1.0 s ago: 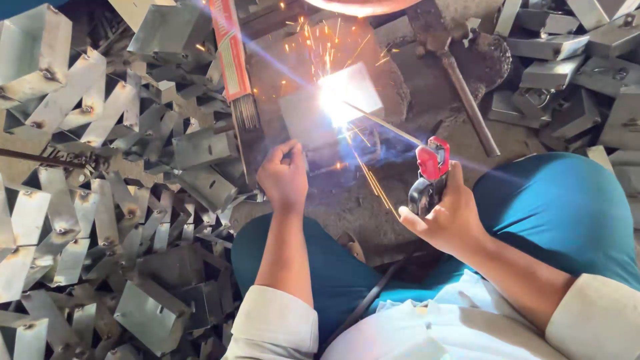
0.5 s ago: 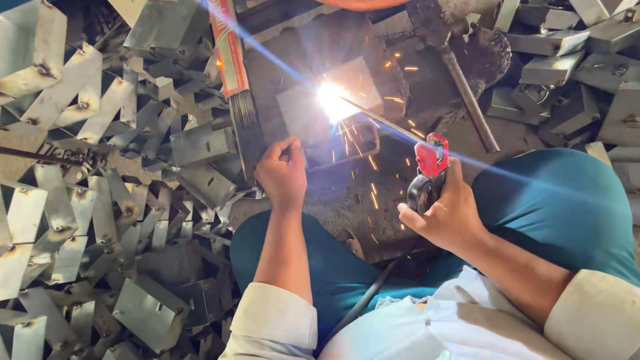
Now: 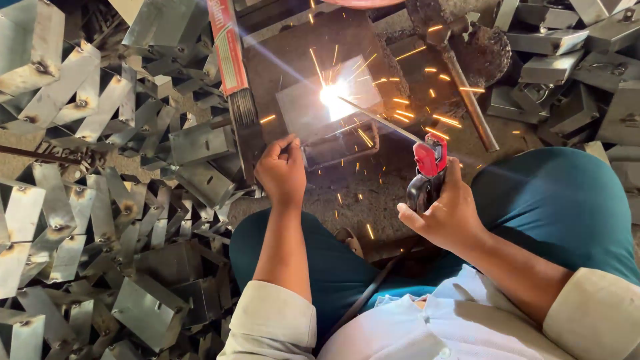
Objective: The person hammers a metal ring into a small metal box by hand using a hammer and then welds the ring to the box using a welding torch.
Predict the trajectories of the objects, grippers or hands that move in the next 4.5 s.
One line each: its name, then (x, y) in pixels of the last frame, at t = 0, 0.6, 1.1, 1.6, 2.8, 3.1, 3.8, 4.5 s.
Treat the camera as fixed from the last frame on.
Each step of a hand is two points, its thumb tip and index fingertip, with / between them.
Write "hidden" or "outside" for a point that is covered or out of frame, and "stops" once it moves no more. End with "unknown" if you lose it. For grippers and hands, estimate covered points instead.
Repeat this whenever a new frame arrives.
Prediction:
red and black welding electrode holder with rod: (429, 166) (429, 165) (427, 164) (466, 148) (375, 196) (376, 191) (374, 190) (370, 190)
left hand: (296, 141)/(292, 137) (297, 141)/(293, 137) (294, 141)/(291, 138) (320, 150)/(312, 144) (420, 212)/(424, 197) (419, 210)/(424, 191) (421, 210)/(428, 196) (423, 207)/(429, 194)
right hand: (402, 208)/(431, 169) (401, 208)/(430, 170) (400, 208)/(429, 171) (416, 193)/(455, 149) (390, 221)/(383, 179) (390, 220)/(385, 175) (387, 219)/(381, 175) (387, 218)/(376, 175)

